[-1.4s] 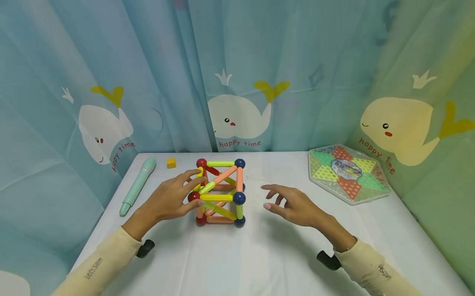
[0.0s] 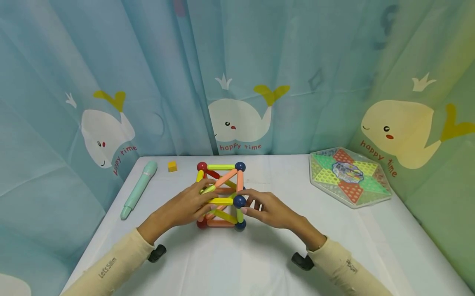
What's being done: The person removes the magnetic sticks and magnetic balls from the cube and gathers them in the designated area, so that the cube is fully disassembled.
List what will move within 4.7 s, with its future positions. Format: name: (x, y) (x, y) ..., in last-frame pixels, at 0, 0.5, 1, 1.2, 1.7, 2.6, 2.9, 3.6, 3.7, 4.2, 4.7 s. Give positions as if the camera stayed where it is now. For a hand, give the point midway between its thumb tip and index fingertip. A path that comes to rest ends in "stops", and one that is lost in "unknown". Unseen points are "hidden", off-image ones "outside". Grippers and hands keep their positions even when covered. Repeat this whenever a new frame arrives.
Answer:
dark blue magnetic ball: (239, 201) (239, 202) (240, 202) (240, 201) (240, 201) (244, 200) (247, 200) (251, 200) (254, 198) (276, 188) (288, 185)
right hand: (247, 203) (243, 205) (243, 205) (243, 204) (243, 204) (248, 202) (250, 202) (253, 201) (257, 200) (280, 190) (292, 186)

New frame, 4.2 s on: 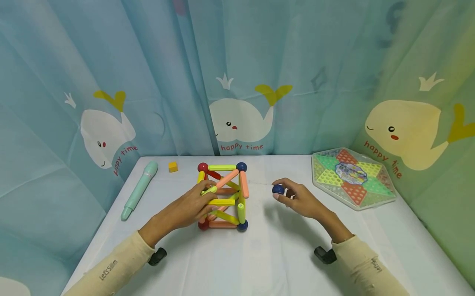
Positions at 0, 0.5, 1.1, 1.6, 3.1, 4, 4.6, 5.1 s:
dark blue magnetic ball: (278, 190) (290, 186) (294, 185) (294, 186) (287, 184) (272, 183) stops
right hand: (282, 192) (294, 187) (300, 187) (299, 188) (292, 186) (279, 186) (280, 187) (288, 185)

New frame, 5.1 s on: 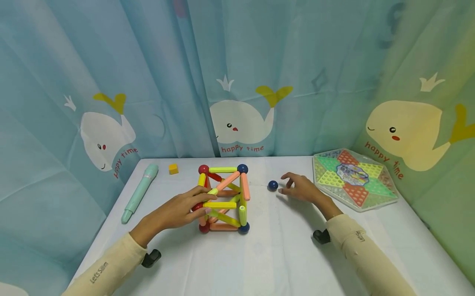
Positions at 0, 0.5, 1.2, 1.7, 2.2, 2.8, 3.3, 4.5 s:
light green magnetic stick: (243, 215) (243, 215) (249, 212) (263, 207) (275, 216) (271, 226) (267, 228) (255, 228)
right hand: (289, 186) (264, 217) (255, 219) (269, 210) (281, 214) (277, 226) (274, 226) (263, 227)

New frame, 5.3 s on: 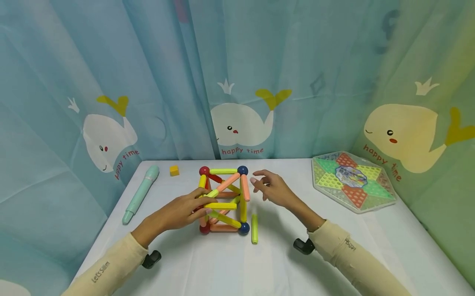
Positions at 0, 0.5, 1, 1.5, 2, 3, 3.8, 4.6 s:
salmon pink magnetic stick: (245, 187) (247, 188) (252, 185) (257, 185) (264, 191) (270, 228) (261, 229) (259, 231)
right hand: (260, 179) (254, 177) (255, 175) (259, 176) (267, 184) (273, 222) (267, 229) (265, 223)

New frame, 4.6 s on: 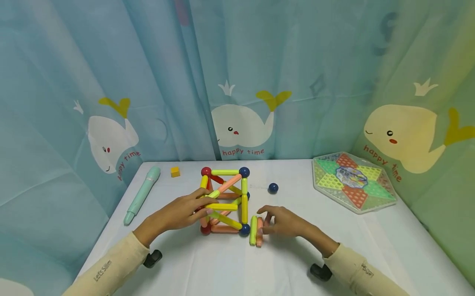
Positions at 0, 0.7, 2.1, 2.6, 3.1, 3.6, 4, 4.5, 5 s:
yellow magnetic stick: (222, 206) (221, 205) (275, 224) (268, 227) (266, 229) stops
right hand: (266, 223) (232, 210) (288, 228) (273, 227) (271, 230) (272, 229) (272, 227) (272, 224) (265, 206)

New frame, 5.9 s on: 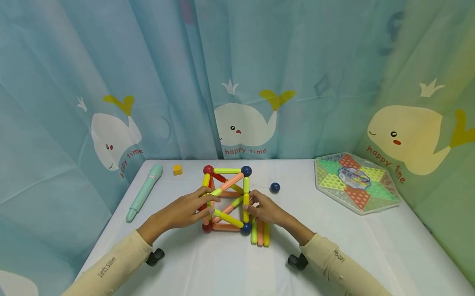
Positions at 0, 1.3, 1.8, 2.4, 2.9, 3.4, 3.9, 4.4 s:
yellow magnetic stick: (246, 208) (249, 209) (252, 206) (269, 204) (280, 225) (273, 231) stops
right hand: (254, 205) (258, 205) (261, 202) (275, 199) (282, 221) (278, 231) (279, 230) (274, 200)

